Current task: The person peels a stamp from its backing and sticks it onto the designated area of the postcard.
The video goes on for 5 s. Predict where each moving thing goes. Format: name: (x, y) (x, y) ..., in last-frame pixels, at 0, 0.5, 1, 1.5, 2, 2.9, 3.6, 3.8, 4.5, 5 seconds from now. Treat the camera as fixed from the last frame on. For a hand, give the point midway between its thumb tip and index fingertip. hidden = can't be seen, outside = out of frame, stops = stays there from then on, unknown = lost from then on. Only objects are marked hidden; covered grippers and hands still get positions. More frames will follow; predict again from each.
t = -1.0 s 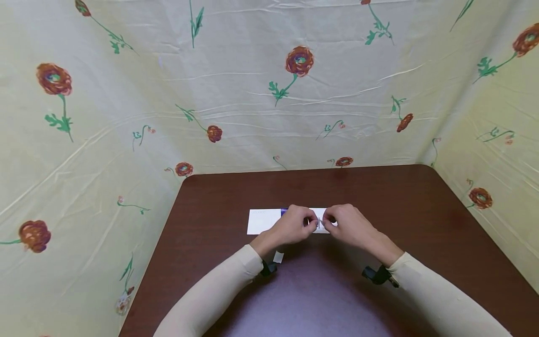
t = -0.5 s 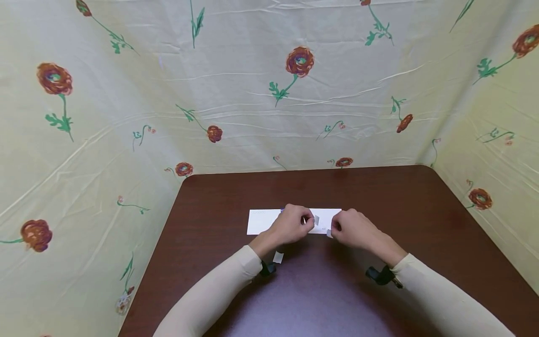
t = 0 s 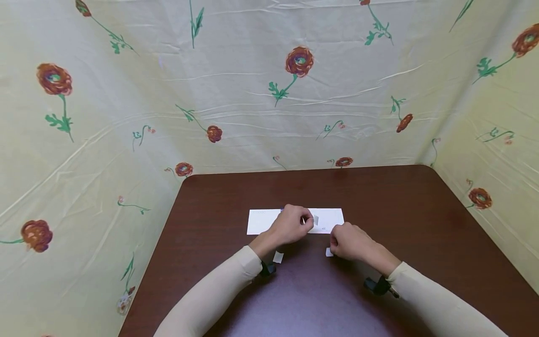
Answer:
small green stamp: (316, 220) (317, 221) (318, 223) (321, 221) (326, 209) (337, 203) (338, 211) stops
left hand: (301, 222) (303, 223) (309, 224) (308, 220) (314, 209) (324, 204) (326, 210) stops
right hand: (326, 246) (320, 232) (313, 226) (318, 220) (323, 209) (333, 203) (334, 210) stops

